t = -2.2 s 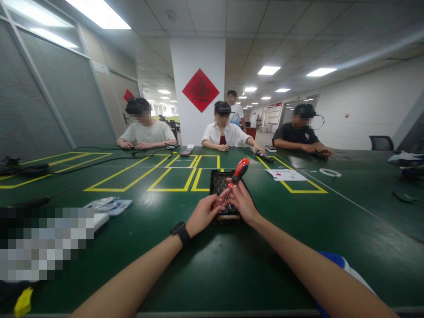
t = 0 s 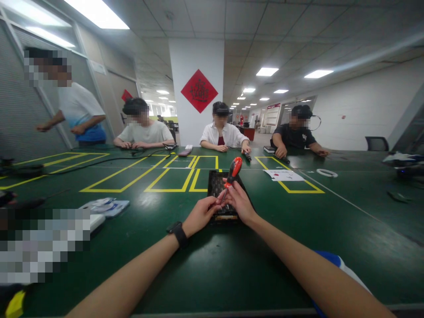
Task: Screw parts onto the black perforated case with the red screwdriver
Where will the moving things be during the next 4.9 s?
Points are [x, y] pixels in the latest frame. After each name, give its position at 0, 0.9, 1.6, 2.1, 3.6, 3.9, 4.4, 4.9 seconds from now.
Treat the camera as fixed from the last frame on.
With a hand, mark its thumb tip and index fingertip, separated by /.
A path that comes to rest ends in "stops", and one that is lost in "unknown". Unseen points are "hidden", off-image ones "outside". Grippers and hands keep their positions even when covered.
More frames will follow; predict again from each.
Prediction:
red and black screwdriver: [231, 178] [232, 180] [232, 178] [235, 176] [249, 189] stops
left hand: [221, 206]/[221, 209] [223, 208]/[220, 208] [222, 207]/[222, 208] [221, 204]/[221, 205] [210, 188]/[209, 186] stops
right hand: [232, 186]/[225, 180] [232, 186]/[226, 180] [233, 186]/[227, 180] [236, 182]/[231, 179] [230, 207]/[229, 208] [230, 210]/[230, 212] [234, 209]/[229, 208] [234, 215]/[229, 211]

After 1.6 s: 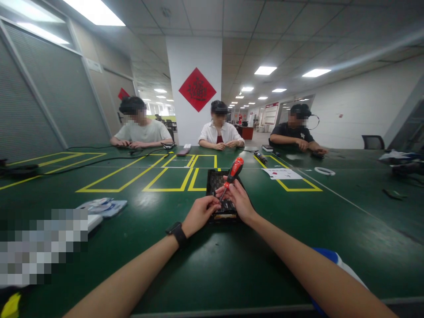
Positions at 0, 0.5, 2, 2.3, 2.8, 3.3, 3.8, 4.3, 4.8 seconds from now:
red and black screwdriver: [231, 178] [233, 175] [250, 187] stops
left hand: [221, 206]/[221, 207] [220, 203]/[219, 204] [209, 187]/[208, 185] stops
right hand: [232, 185]/[226, 179] [234, 181]/[229, 178] [228, 206]/[228, 208] [229, 209]/[229, 211] [232, 208]/[228, 207] [233, 214]/[228, 211] stops

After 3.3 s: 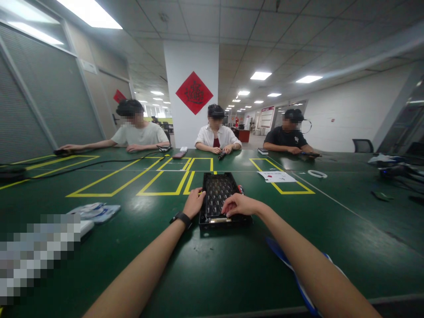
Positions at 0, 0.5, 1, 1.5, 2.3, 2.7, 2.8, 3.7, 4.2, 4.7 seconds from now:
right hand: [227, 218]/[222, 214] [227, 219]/[221, 214] [227, 219]/[221, 214] [227, 219]/[222, 214] [227, 219]/[221, 214] [227, 219]/[221, 214] [227, 218]/[222, 214] [227, 219]/[222, 214] [245, 192]/[247, 193] [244, 188]/[245, 194]

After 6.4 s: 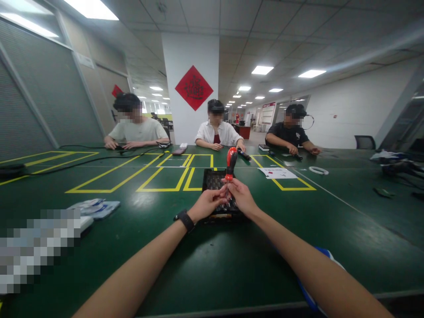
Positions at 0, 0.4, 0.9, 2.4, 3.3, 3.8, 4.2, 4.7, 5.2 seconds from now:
red and black screwdriver: [230, 172] [232, 174] [233, 177] [237, 176] [234, 176] [231, 177] [239, 179] [233, 177] [230, 174]
right hand: [228, 184]/[223, 182] [227, 186]/[227, 183] [233, 182]/[229, 176] [236, 180]/[230, 175] stops

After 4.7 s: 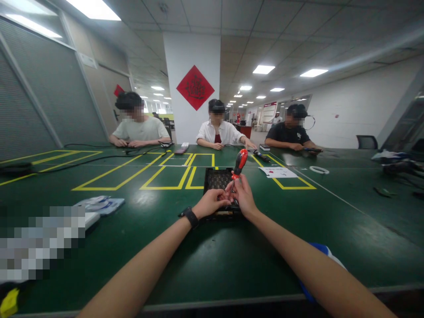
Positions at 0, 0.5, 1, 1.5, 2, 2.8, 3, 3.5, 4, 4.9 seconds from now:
red and black screwdriver: [237, 171] [236, 172] [236, 171] [236, 173] [237, 173] [237, 171] [238, 171] [240, 172] [241, 180] [252, 181]
left hand: [231, 203]/[228, 203] [231, 202]/[229, 202] [231, 203]/[228, 202] [232, 203]/[229, 203] [232, 203]/[231, 203] [232, 204]/[230, 202] [231, 203]/[232, 205] [225, 197]/[229, 192] [212, 191]/[211, 189] [223, 191]/[223, 189]
right hand: [238, 180]/[233, 174] [238, 179]/[232, 175] [238, 180]/[233, 175] [238, 180]/[232, 175] [239, 180]/[232, 174] [238, 180]/[233, 174] [238, 179]/[232, 174] [237, 178]/[235, 177] [236, 184]/[236, 183] [250, 178]/[248, 182]

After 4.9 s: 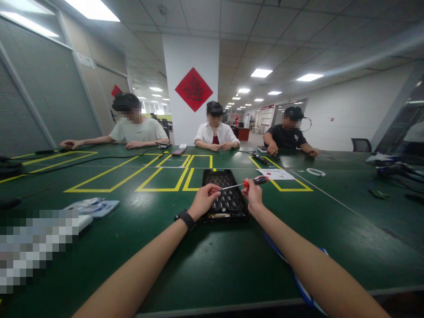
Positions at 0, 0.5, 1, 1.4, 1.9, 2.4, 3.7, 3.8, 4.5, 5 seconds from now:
red and black screwdriver: [250, 183] [252, 178] [250, 179] [243, 181] [241, 178] [248, 176] stops
left hand: [221, 193]/[221, 190] [220, 194]/[223, 193] [219, 194]/[222, 194] [219, 195]/[223, 195] [218, 192]/[223, 193] [220, 188]/[224, 197] [229, 196]/[227, 211] [229, 196]/[228, 210] [226, 193]/[226, 207] [231, 199]/[229, 204]
right hand: [247, 180]/[246, 184] [249, 177]/[247, 179] [247, 178]/[245, 181] [236, 183]/[235, 185] [233, 184]/[232, 179] [243, 178]/[242, 177] [242, 179]/[239, 180] stops

